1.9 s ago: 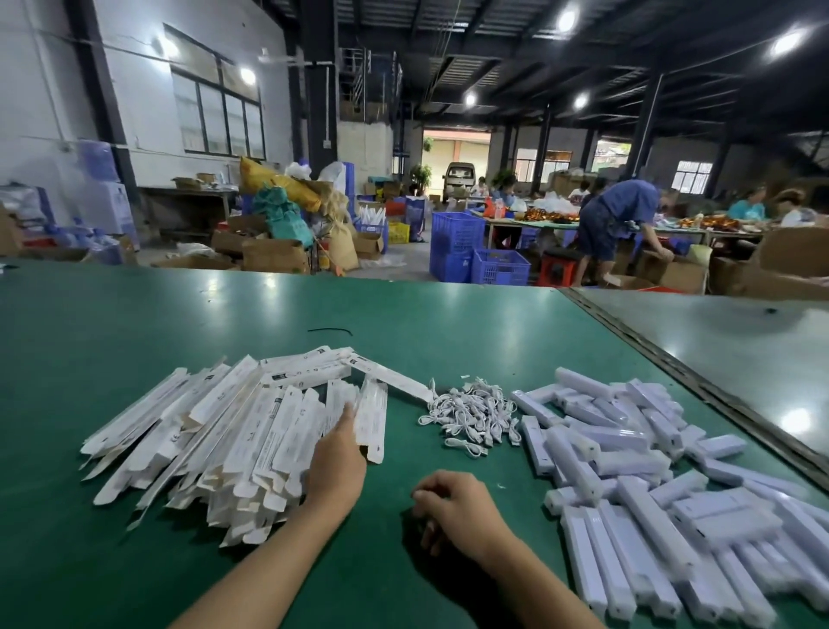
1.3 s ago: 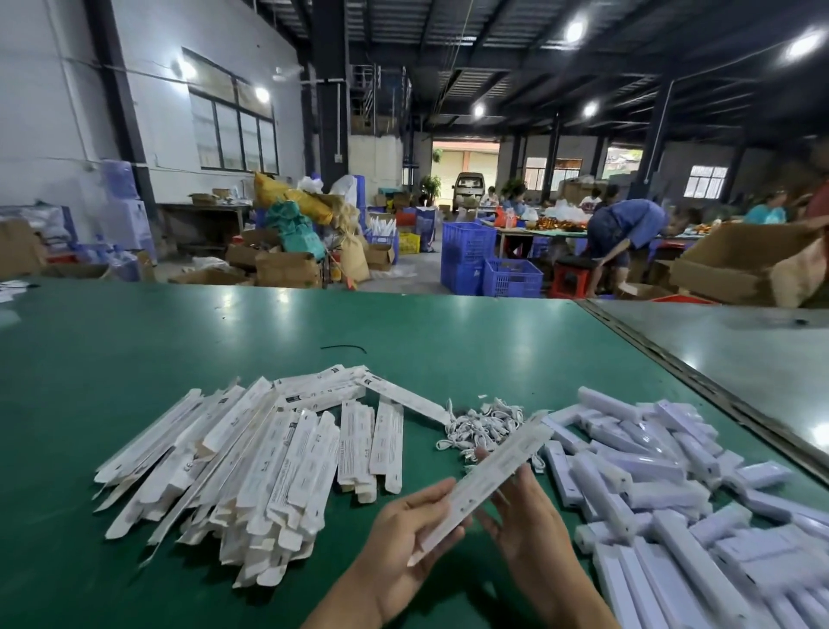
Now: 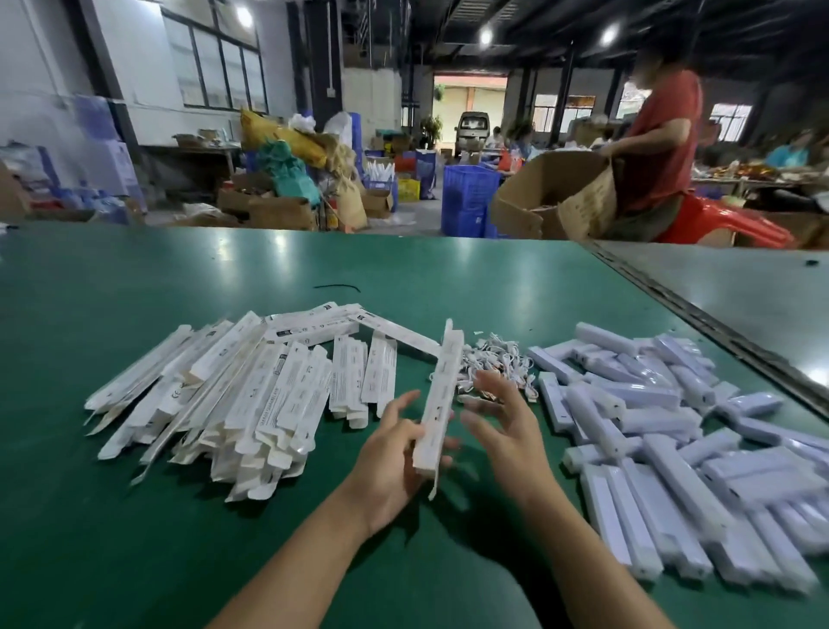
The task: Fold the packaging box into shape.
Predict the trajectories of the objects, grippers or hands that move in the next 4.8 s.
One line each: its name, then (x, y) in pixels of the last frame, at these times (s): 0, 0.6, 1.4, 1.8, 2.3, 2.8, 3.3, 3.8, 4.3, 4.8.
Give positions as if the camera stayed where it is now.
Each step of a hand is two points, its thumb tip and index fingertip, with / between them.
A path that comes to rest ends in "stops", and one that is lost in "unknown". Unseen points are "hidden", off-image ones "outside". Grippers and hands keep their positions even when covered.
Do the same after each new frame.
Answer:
long white cardboard packaging box: (440, 399) (437, 399) (434, 409) (426, 407) (421, 399) (424, 387) (430, 397) (394, 398) (374, 398) (362, 389)
white plastic light bar: (595, 420) (595, 420) (595, 420) (595, 420) (595, 420) (595, 420) (595, 420) (595, 420) (574, 405) (487, 399)
left hand: (425, 428)/(429, 393) (421, 412)/(430, 389) (439, 428)/(432, 410) (435, 426)/(428, 408) (428, 422)/(439, 403) (441, 431)/(442, 413) (375, 380)/(389, 384) (402, 397)/(402, 395) (364, 389)/(374, 389) (355, 383)/(359, 381)
right hand: (458, 416)/(471, 374) (435, 434)/(438, 396) (443, 430)/(443, 408) (445, 455)/(435, 416) (443, 425)/(440, 415) (440, 431)/(449, 416) (452, 431)/(454, 387) (456, 419)/(464, 403) (583, 437)/(576, 398) (482, 406)/(481, 387)

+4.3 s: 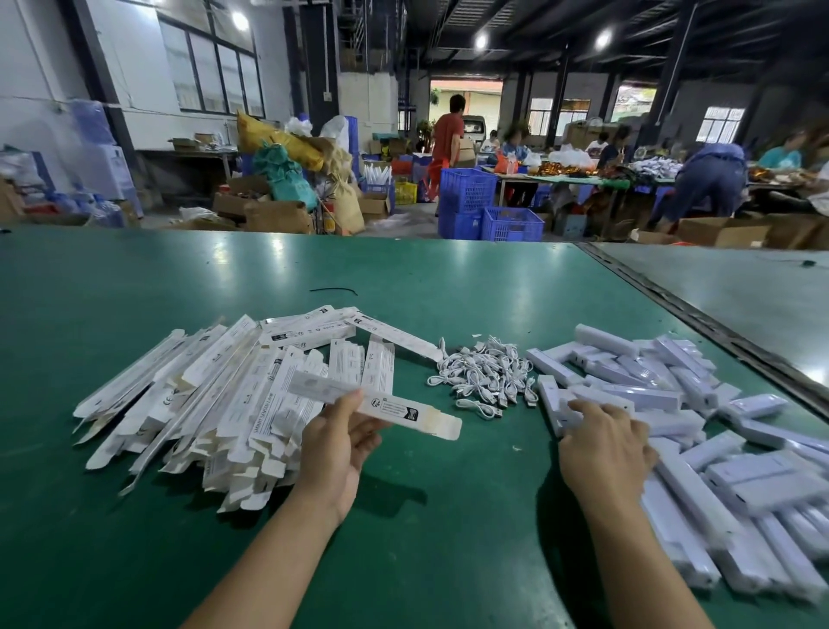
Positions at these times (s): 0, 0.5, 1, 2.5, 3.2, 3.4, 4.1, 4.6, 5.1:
long white cardboard packaging box: (372, 403) (360, 394) (358, 392) (385, 404) (366, 404) stops
white plastic light bar: (576, 409) (486, 403) (456, 431) hidden hidden hidden hidden hidden hidden
small coiled white cable: (478, 407) (478, 407) (478, 407) hidden (478, 418) (473, 433) (473, 437) (464, 411) (450, 416)
left hand: (362, 394)/(372, 394) (353, 388)/(357, 385) (356, 387)/(357, 379) (389, 400)/(391, 391) (361, 395)/(365, 398) (363, 394)/(366, 396) (362, 395)/(361, 394) (358, 393)/(357, 390) (363, 393)/(360, 383)
right hand: (586, 441)/(578, 402) (482, 411)/(481, 391) (473, 435)/(452, 423) (475, 402)/(456, 368) (492, 422)/(470, 410) (484, 433)/(470, 414) (454, 443)/(468, 411) (454, 422)/(457, 397) (451, 421)/(448, 417)

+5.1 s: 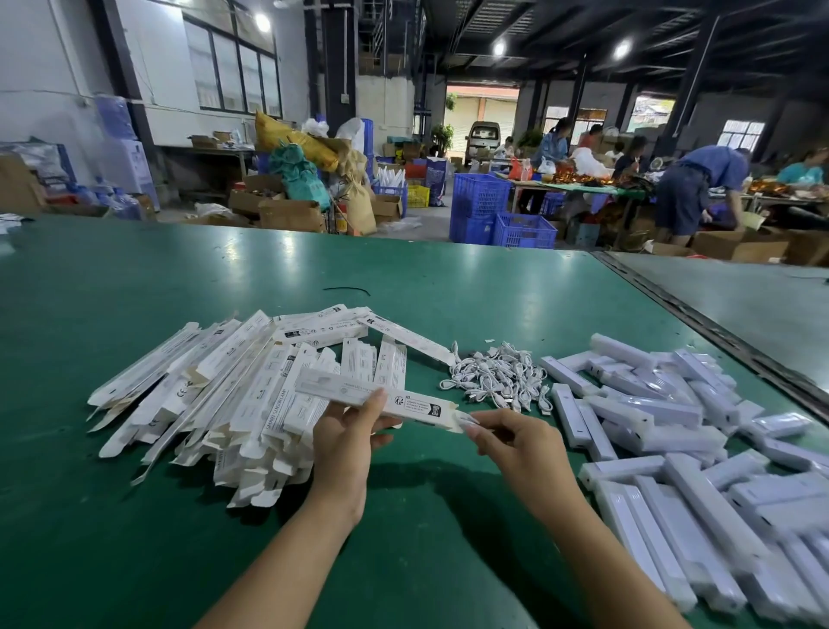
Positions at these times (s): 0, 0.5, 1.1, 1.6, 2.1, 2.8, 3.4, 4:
long white cardboard packaging box: (378, 399) (391, 399) (387, 396) (406, 398) (415, 395) (428, 409) (421, 406) (432, 406)
left hand: (378, 393)/(375, 383) (397, 399)/(392, 384) (387, 392)/(381, 381) (426, 421)/(415, 373) (464, 453)/(431, 381) (436, 424)/(436, 398) (433, 426)/(435, 399) (451, 446)/(450, 421)
right hand: (466, 426)/(463, 421) (463, 430)/(480, 398) (464, 433)/(462, 401) (454, 439)/(464, 454) (454, 441)/(451, 447) (435, 444)/(437, 425) (451, 433)/(445, 424) (442, 452)/(445, 442)

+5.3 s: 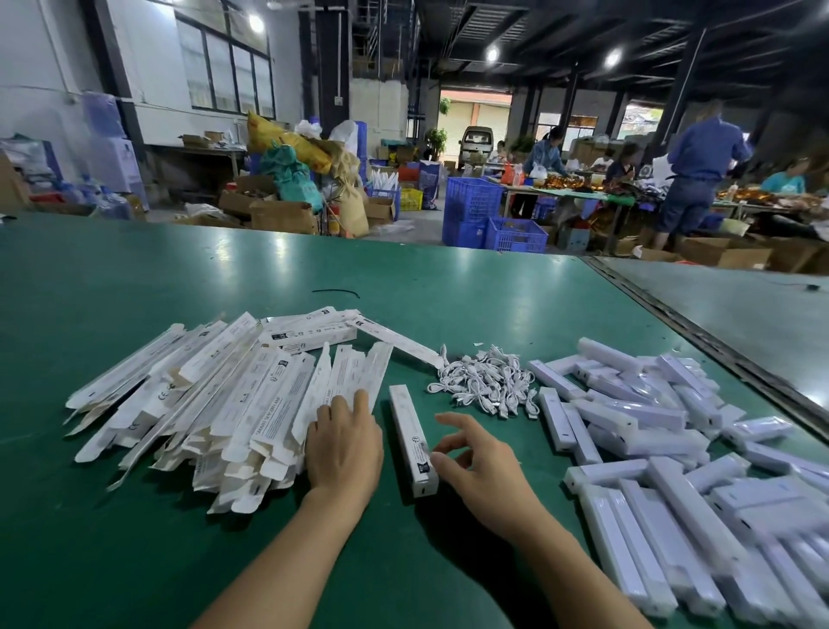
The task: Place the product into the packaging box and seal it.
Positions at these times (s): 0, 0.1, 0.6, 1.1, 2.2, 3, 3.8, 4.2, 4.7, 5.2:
long white cardboard packaging box: (372, 376) (386, 373) (409, 356) (468, 404) (445, 378) (423, 406) (410, 399) (411, 395) (412, 389) (409, 395)
left hand: (366, 411)/(357, 386) (353, 406)/(344, 375) (369, 397)/(375, 365) (406, 421)/(432, 430) (422, 414)/(433, 386) (424, 434)/(436, 402) (438, 450)/(430, 413) (423, 425)/(424, 399) (417, 412)/(429, 397) (434, 426)/(427, 398)
right hand: (431, 450)/(431, 415) (430, 452)/(430, 415) (446, 425)/(438, 408) (491, 391)/(469, 372) (429, 435)/(438, 390) (444, 435)/(436, 396) (436, 444)/(442, 451) (435, 472)/(417, 442) (436, 438)/(430, 418) (445, 434)/(436, 423)

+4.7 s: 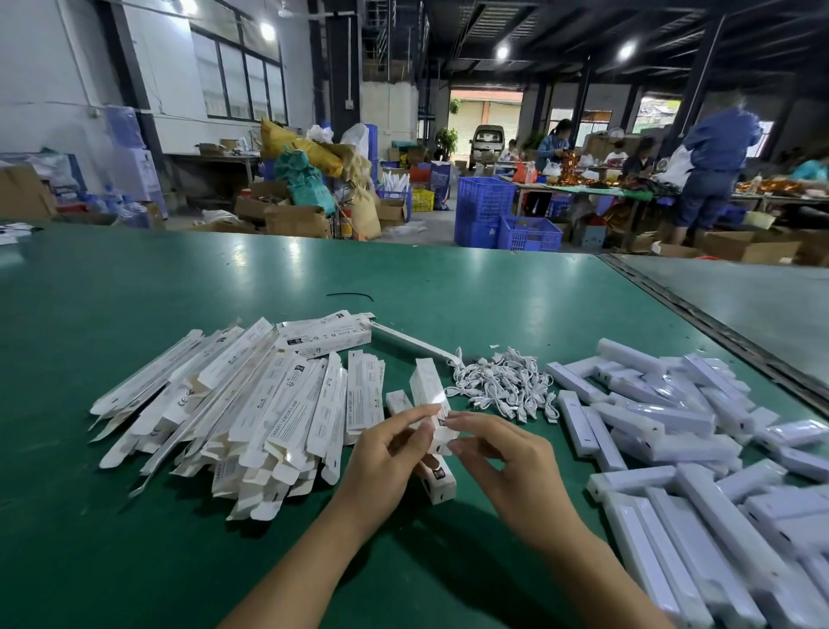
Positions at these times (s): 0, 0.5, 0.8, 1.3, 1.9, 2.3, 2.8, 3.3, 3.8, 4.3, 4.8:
long white cardboard packaging box: (431, 398) (427, 405) (427, 398) (436, 390) (425, 387) (435, 396) (431, 407) (395, 418) (376, 411) (367, 404) (356, 395)
white plastic light bar: (576, 423) (576, 423) (576, 423) (576, 423) (576, 423) (576, 423) (576, 423) (567, 411) (563, 411) (561, 412) (476, 399)
left hand: (435, 418)/(446, 402) (453, 432)/(445, 403) (457, 445)/(444, 403) (460, 450)/(453, 406) (459, 453)/(452, 422) (433, 416)/(442, 410) (369, 380)/(413, 395) (386, 396)/(397, 404) (374, 389)/(376, 397) (364, 386)/(365, 391) (352, 381)/(349, 379)
right hand: (455, 445)/(449, 424) (463, 440)/(454, 429) (459, 446)/(456, 442) (450, 450)/(439, 433) (457, 437)/(451, 430) (452, 454)/(441, 409) (462, 439)/(468, 409) (557, 437)/(571, 416) (571, 443)/(579, 439) (562, 440)/(575, 438) (501, 426)/(495, 406)

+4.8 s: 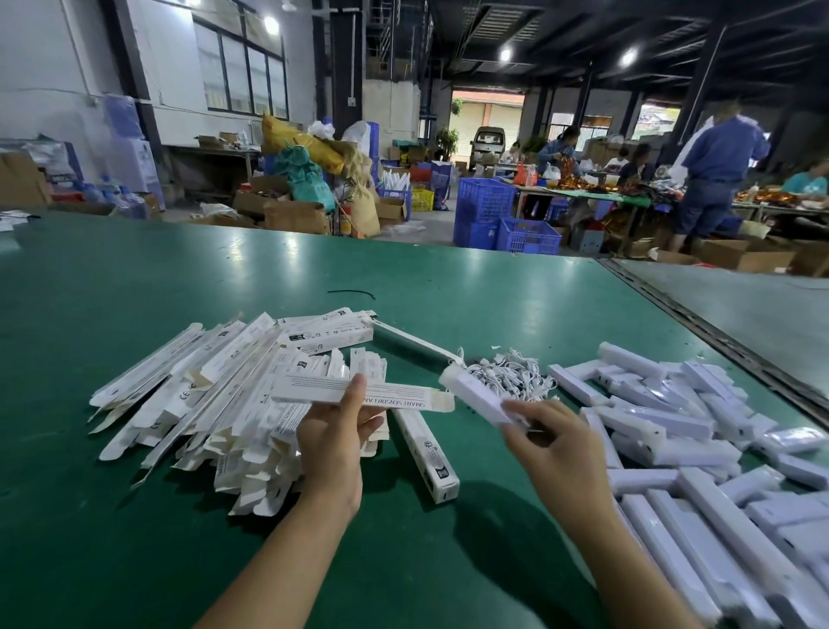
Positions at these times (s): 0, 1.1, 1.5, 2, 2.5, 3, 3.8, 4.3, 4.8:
long white cardboard packaging box: (361, 393) (356, 389) (379, 400) (397, 410) (377, 401) stops
white plastic light bar: (483, 399) (475, 416) (469, 419) hidden hidden hidden hidden hidden hidden
small coiled white cable: hidden hidden hidden hidden hidden (502, 433) (508, 448) (487, 447) hidden
left hand: (358, 379)/(354, 376) (368, 382)/(367, 374) (394, 395)/(388, 386) (413, 404)/(407, 398) (388, 390)/(382, 388) (380, 387)/(376, 385) stops
right hand: (506, 427)/(501, 407) (499, 414)/(495, 407) (478, 420)/(478, 416) (503, 398)/(460, 389) (477, 430)/(497, 403) (493, 442)/(496, 416) (491, 461)/(497, 424) (487, 450)/(495, 447) (461, 452)/(476, 450)

